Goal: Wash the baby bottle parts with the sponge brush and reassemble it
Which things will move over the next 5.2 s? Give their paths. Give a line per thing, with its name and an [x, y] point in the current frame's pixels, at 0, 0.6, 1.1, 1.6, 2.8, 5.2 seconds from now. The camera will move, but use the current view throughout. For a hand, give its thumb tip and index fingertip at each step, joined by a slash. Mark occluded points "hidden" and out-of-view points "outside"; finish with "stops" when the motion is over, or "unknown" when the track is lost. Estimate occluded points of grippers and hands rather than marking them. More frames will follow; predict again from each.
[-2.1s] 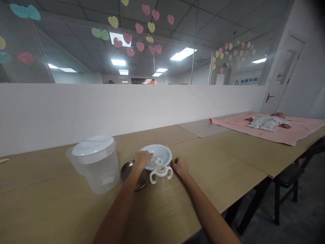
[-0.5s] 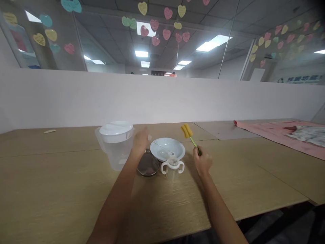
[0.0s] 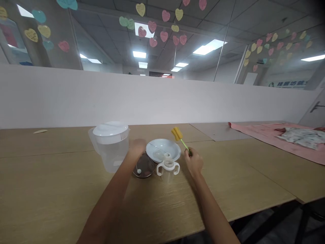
yellow sponge brush with green handle: [181, 140] [176, 142] [175, 144] [175, 150] [177, 146] [180, 144]
clear plastic bottle cap: [159, 152] [160, 144] [160, 135] [164, 142] [144, 161] [144, 162]
left hand: [153, 142]/[151, 142] [158, 152]/[161, 148] [157, 136]/[159, 130] [166, 144]/[167, 137] [148, 147]/[148, 148] [146, 162]/[146, 161]
right hand: [188, 150]/[187, 149] [187, 148]/[185, 154] [187, 148]/[185, 156] [189, 151]/[187, 160] [191, 150]/[188, 157] [195, 150]/[191, 158]

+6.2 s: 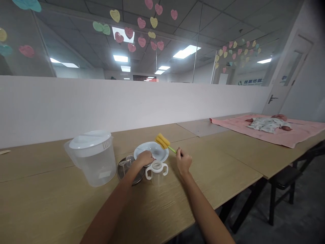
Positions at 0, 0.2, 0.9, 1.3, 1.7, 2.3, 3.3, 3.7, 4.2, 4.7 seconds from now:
yellow sponge brush with green handle: [167, 145] [167, 144] [163, 148] [165, 147] [164, 147] [164, 147] [171, 145] [158, 155] [173, 144] [172, 158]
clear baby bottle with white handles: [157, 171] [157, 171] [157, 171] [157, 171] [157, 171] [157, 171] [150, 145] [147, 151] [140, 147] [170, 184]
white screw collar ring: [154, 157] [154, 157] [139, 139] [130, 163] [131, 169] [131, 172] stops
right hand: [180, 148]/[177, 157] [180, 148]/[176, 156] [177, 150]/[175, 158] [178, 150]/[176, 157] [177, 150]/[175, 158] [177, 149]/[175, 158] [179, 148]/[178, 149] [169, 153]/[171, 155] [185, 148]/[185, 153] [175, 164]/[176, 163]

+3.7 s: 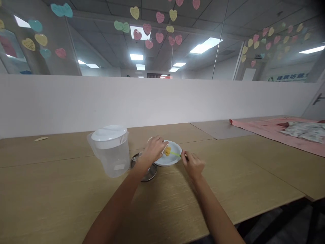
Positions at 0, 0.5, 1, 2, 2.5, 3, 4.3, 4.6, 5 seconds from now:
yellow sponge brush with green handle: [173, 153] [189, 143] [186, 157] [187, 161] stops
clear baby bottle with white handles: [160, 148] [153, 143] [184, 185] [171, 177] stops
silicone nipple with weighted straw: [140, 173] [140, 173] [140, 173] [148, 147] [152, 136] [162, 139] [165, 156] [167, 155] [166, 154]
thin wire straw brush: hidden [158, 150] [158, 150] [155, 151] hidden hidden [175, 151] [174, 152] hidden
left hand: [162, 150]/[168, 144] [155, 144]/[160, 137] [191, 190]/[198, 165] unknown
right hand: [184, 152]/[185, 155] [201, 149]/[200, 153] [189, 164]/[190, 163] [165, 154]/[163, 154] [183, 143]/[180, 141] [194, 143]/[195, 139] [190, 143]/[185, 150] [181, 142]/[178, 149] [168, 148]/[166, 152]

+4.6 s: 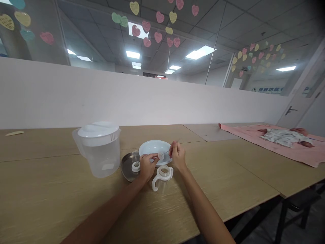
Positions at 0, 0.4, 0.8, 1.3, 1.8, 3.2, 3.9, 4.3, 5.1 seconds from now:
silicone nipple with weighted straw: [160, 156] [160, 154] [160, 155] [160, 156] [160, 156] [164, 152] [152, 155] [155, 139] [165, 150]
left hand: [159, 157]/[160, 156] [159, 157]/[159, 155] [159, 156]/[159, 155] [159, 157]/[160, 156] [158, 159]/[161, 159] [161, 153]/[163, 152] [152, 153]/[155, 154] [155, 143]/[156, 142] [166, 154]/[169, 150]
right hand: [174, 143]/[171, 151] [161, 149]/[159, 153] [162, 151]/[154, 152] [164, 149]/[157, 151] [157, 159]/[158, 154] [181, 141]/[180, 151] unknown

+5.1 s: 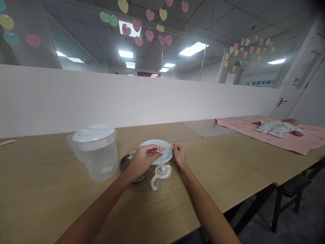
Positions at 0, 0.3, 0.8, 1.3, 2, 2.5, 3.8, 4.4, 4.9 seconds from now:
silicone nipple with weighted straw: [161, 149] [162, 170] [162, 170] [162, 170] [162, 170] hidden [160, 163] stops
white screw collar ring: hidden hidden [136, 169] [152, 150] [184, 147] [162, 169] [161, 169] [162, 167] [162, 166]
left hand: [163, 154]/[165, 150] [155, 161]/[159, 160] [135, 166]/[136, 166] [150, 151]/[154, 152] [162, 166]/[162, 153] [164, 179]/[157, 161] [166, 179]/[158, 161] [165, 179]/[157, 170] [164, 180]/[162, 175]
right hand: [174, 144]/[173, 153] [173, 145]/[172, 152] [174, 148]/[173, 151] [145, 155]/[142, 136] [184, 144]/[187, 139] [162, 168]/[162, 164] [167, 164]/[166, 151] [167, 160]/[165, 157] [167, 160]/[167, 159]

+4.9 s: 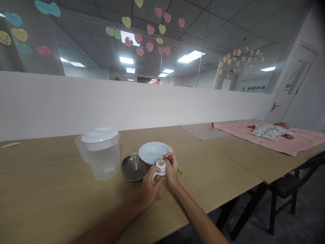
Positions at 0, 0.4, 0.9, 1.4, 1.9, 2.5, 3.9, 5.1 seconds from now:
left hand: [163, 177]/[161, 173] [163, 177]/[165, 174] [163, 177]/[157, 167] [163, 177]/[158, 167] [163, 177]/[157, 167] [164, 176]/[156, 164] [164, 175]/[155, 165] [165, 177]/[157, 167]
right hand: [165, 160]/[166, 158] [167, 159]/[164, 158] [162, 163]/[161, 160] [165, 162]/[161, 162] [172, 160]/[167, 159] [162, 165]/[159, 160] [161, 157]/[157, 164] [161, 165]/[159, 153]

